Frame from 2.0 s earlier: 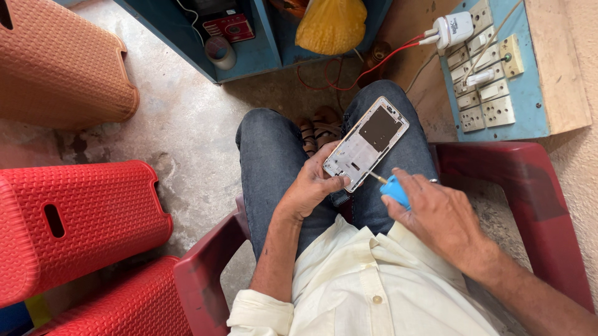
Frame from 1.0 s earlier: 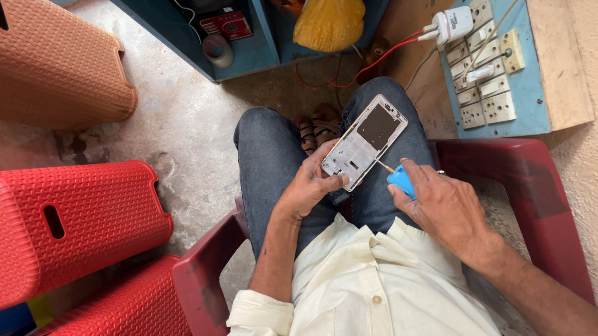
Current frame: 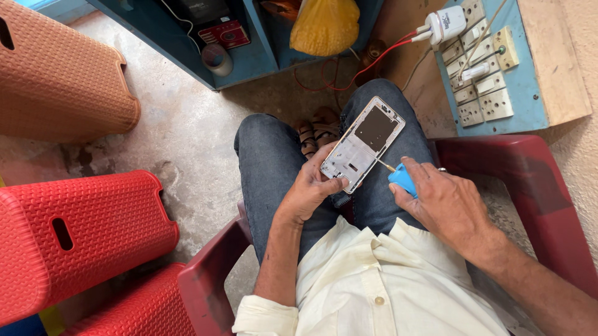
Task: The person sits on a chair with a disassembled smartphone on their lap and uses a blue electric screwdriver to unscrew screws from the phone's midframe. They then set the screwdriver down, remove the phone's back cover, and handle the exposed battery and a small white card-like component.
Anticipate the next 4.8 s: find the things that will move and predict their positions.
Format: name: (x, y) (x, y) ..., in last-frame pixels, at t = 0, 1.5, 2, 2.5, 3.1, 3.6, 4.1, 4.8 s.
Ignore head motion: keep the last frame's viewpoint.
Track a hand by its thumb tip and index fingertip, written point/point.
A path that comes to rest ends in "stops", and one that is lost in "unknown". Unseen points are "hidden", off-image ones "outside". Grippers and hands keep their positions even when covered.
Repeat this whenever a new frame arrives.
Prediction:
blue electric screwdriver: (406, 181) (420, 181) (444, 185) (423, 185) (422, 185) (427, 188) (418, 180) (415, 180)
left hand: (345, 185)/(346, 145) (346, 184)/(347, 146) (340, 176)/(343, 143) (339, 172)/(341, 142) (339, 171)/(340, 140) (340, 171)/(341, 141) stops
right hand: (393, 191)/(406, 159) (407, 187)/(408, 171) (463, 149)/(424, 155) (432, 151)/(401, 159) (429, 152)/(398, 159) (409, 182)/(410, 175) (405, 184)/(412, 162) (403, 186)/(409, 164)

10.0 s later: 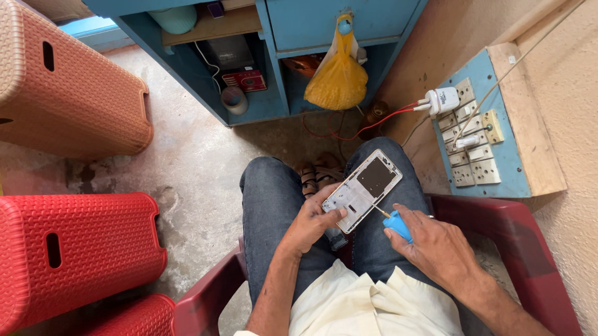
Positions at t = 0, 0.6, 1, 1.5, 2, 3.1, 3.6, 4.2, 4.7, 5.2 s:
blue electric screwdriver: (400, 227) (399, 229) (402, 227) (398, 230) (415, 234) (395, 230) (400, 225) (399, 237) (412, 239) (425, 241)
dark blue keypad phone: hidden hidden hidden hidden hidden hidden hidden hidden (326, 80) (339, 158)
left hand: (345, 213)/(347, 187) (346, 212)/(348, 186) (346, 211)/(348, 186) (343, 214)/(348, 188) (329, 219)/(325, 195) outside outside outside (330, 98)/(325, 75) (349, 177)/(336, 148)
right hand: (388, 235)/(398, 206) (388, 236)/(399, 208) (391, 235)/(402, 204) (388, 237)/(391, 207) (404, 241)/(404, 219) (388, 235)/(384, 219) (388, 230)/(383, 216) (389, 239)/(381, 223) (413, 234)/(395, 219) (414, 230)/(404, 212)

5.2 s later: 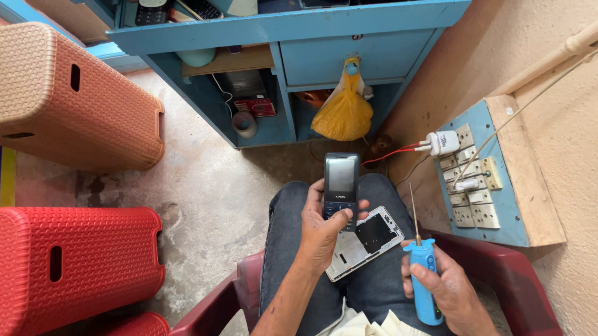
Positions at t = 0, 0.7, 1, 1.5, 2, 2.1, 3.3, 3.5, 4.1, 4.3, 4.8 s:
blue electric screwdriver: (424, 280) (387, 309) (396, 299) (383, 299) stops
dark blue keypad phone: (341, 191) (300, 199) (308, 208) (330, 218) (339, 213) (339, 212) (345, 215) (344, 214) (352, 223) (354, 224) (356, 226)
left hand: (350, 211)/(338, 181) (286, 201)/(318, 180) (297, 204)/(321, 188) (334, 220)/(332, 191) (353, 229)/(334, 191) (355, 231)/(335, 191) (362, 235)/(336, 192) (360, 235)/(334, 193) (360, 262)/(339, 195) (362, 266)/(342, 198) (360, 269)/(340, 200)
right hand: (413, 267)/(405, 247) (388, 328)/(373, 285) (360, 322)/(355, 283) (363, 262)/(360, 233) (360, 260)/(353, 242) (360, 259)/(354, 245) (364, 262)/(357, 248) (361, 258)/(356, 245) (365, 253)/(372, 256) (368, 245)/(370, 242) (373, 247)/(368, 193)

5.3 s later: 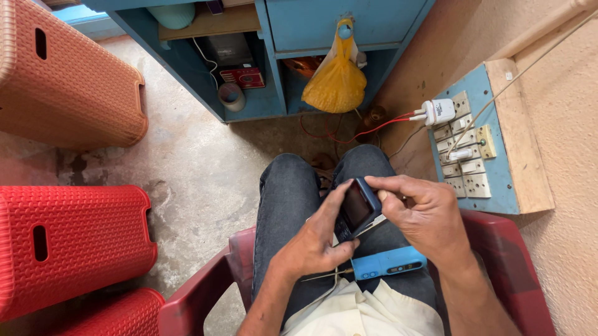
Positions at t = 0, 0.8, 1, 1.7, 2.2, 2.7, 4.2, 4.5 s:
dark blue keypad phone: (357, 209) (329, 192) (330, 190) (328, 189) (323, 190) (326, 194) (342, 200) (343, 201)
left hand: (353, 246)/(346, 179) (334, 201)/(332, 171) (337, 201)/(331, 171) (335, 200)/(331, 171) (328, 198)/(331, 173) (329, 220)/(335, 175) (354, 236)/(338, 187) (356, 236)/(338, 188)
right hand: (383, 197)/(372, 179) (354, 237)/(349, 210) (352, 236)/(350, 213) (352, 228)/(350, 211) (353, 225)/(348, 210) (338, 241)/(337, 211) (360, 208)/(350, 176) (362, 209)/(353, 176)

